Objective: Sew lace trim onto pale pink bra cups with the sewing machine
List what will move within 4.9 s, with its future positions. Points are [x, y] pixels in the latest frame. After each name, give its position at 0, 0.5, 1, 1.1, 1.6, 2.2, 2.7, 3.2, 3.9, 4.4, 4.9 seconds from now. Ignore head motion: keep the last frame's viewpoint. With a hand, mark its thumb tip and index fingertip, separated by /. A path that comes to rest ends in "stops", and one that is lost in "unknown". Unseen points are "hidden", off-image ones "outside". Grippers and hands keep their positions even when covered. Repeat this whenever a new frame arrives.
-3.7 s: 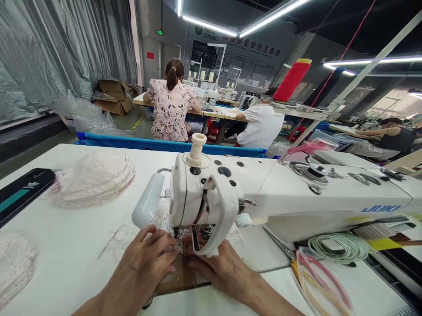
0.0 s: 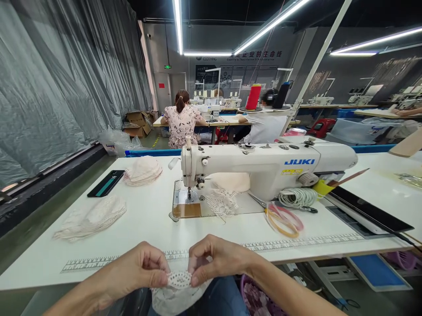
pale pink bra cup with lace trim: [178, 291] [179, 273] [203, 219] [206, 223] [195, 215] [196, 203] [193, 200] [192, 197] [191, 196] [190, 239] [185, 275]
left hand: [173, 280]/[170, 284] [174, 274]/[171, 267] [187, 206]/[190, 216] [187, 209]/[190, 221] [186, 209]/[191, 214] [187, 201]/[192, 199] [187, 202]/[193, 200] [186, 204]/[192, 201] [177, 202]/[188, 193] unknown
right hand: [196, 299]/[190, 284] [196, 294]/[190, 279] [209, 215]/[207, 217] [203, 212]/[204, 215] [195, 216]/[199, 210] [204, 197]/[203, 200] [194, 212]/[195, 208] [193, 210]/[194, 207] [197, 201]/[195, 204] [201, 248]/[199, 241] [195, 278]/[203, 276]

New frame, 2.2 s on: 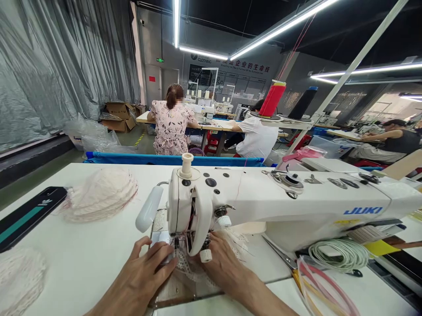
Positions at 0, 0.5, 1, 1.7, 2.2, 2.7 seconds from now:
pale pink bra cup with lace trim: [185, 268] [179, 265] [179, 258] [177, 259] hidden hidden
left hand: [169, 268]/[179, 260] [168, 275]/[179, 264] [166, 274]/[178, 262] [149, 271]/[172, 254] unknown
right hand: [198, 250]/[196, 256] [181, 305]/[183, 282] outside/[181, 281] [189, 274]/[184, 278] unknown

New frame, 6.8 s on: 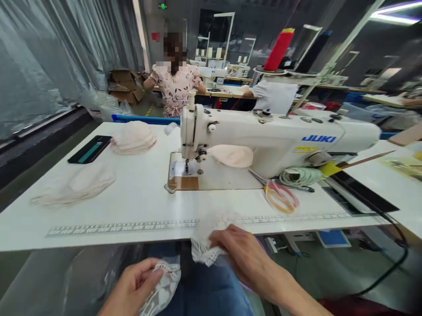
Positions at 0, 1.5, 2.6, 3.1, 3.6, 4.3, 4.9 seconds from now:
pale pink bra cup with lace trim: [162, 286] outside outside outside outside outside outside
pale pink bra cup with lace trim: [210, 241] outside outside outside outside outside outside
left hand: [168, 270]/[168, 280] [160, 311]/outside outside outside outside [166, 310]/outside outside
right hand: [219, 253]/[208, 254] outside/[174, 303] outside outside outside outside outside

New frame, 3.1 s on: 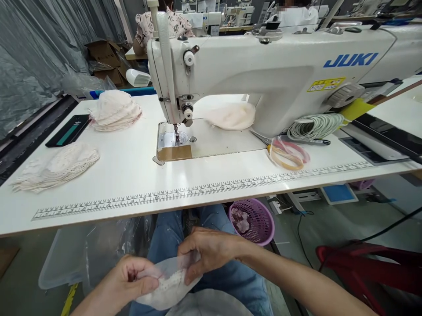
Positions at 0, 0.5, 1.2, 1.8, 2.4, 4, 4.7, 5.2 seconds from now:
pale pink bra cup with lace trim: [169, 284] [168, 281] [161, 282] [172, 280] [164, 283] [168, 263] [159, 279] [159, 284]
pale pink bra cup with lace trim: [173, 279] [172, 278] [164, 278] [175, 276] [167, 279] [175, 259] [167, 274] [164, 280]
left hand: [161, 279]/[160, 291] [157, 280]/[155, 293] [161, 270]/[163, 285] [163, 288]/[163, 292] [157, 288]/[154, 298] unknown
right hand: [188, 288]/[184, 273] [187, 284]/[183, 278] [180, 291]/[179, 275] [186, 286]/[186, 276] [182, 288]/[180, 281] [196, 262]/[182, 255] [195, 253]/[182, 257] [185, 276]/[177, 270]

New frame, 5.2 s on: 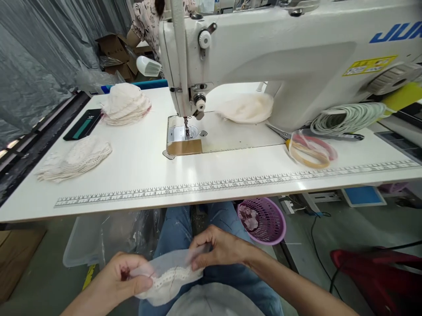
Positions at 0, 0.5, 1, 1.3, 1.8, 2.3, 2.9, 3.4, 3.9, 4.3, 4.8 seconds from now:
pale pink bra cup with lace trim: [169, 276] [168, 280] [170, 277] [172, 274] [175, 271] [176, 266] [180, 262] [184, 257] [183, 266] [187, 272] [186, 271]
pale pink bra cup with lace trim: [173, 273] [171, 277] [172, 274] [175, 272] [177, 268] [178, 264] [181, 260] [186, 255] [185, 264] [188, 271] [188, 270]
left hand: [152, 272]/[151, 290] [161, 275]/[157, 291] [163, 273]/[157, 289] [167, 269]/[159, 285] [174, 270]/[170, 278] [174, 266]/[176, 264] [182, 258]/[180, 263] [179, 252]/[181, 259] [184, 256]/[184, 265] [191, 263]/[192, 270] [192, 264]/[193, 273]
right hand: [195, 271]/[186, 264] [186, 283]/[183, 275] [187, 284]/[181, 277] [188, 281]/[184, 276] [191, 279]/[190, 269] [187, 279]/[189, 265] [182, 268]/[192, 260] [187, 263]/[197, 259] [180, 268]/[189, 262] [187, 268]/[195, 266] [193, 283]/[197, 272]

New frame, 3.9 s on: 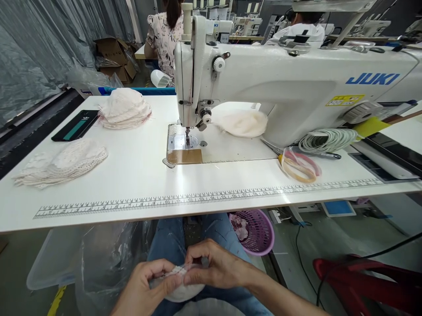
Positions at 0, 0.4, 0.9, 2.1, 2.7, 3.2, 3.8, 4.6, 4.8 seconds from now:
pale pink bra cup with lace trim: [181, 284] [185, 291] [184, 289] [188, 289] [182, 275] [184, 271] [177, 297] stops
pale pink bra cup with lace trim: [183, 282] [187, 289] [186, 288] [188, 289] [183, 273] [186, 269] [179, 293] stops
left hand: [183, 272]/[182, 282] [190, 280]/[189, 288] [191, 280]/[190, 291] [174, 284]/[172, 253] [162, 266]/[163, 285] [170, 266]/[177, 277] [177, 281]/[176, 298] [165, 299]/[173, 306] [163, 306]/[172, 305]
right hand: [180, 286]/[188, 279] [188, 287]/[194, 283] [193, 303]/[195, 289] [186, 294]/[183, 302] [183, 272]/[192, 263] [191, 270]/[199, 263] [185, 289]/[187, 284] [191, 285]/[193, 279] [190, 284]/[192, 279]

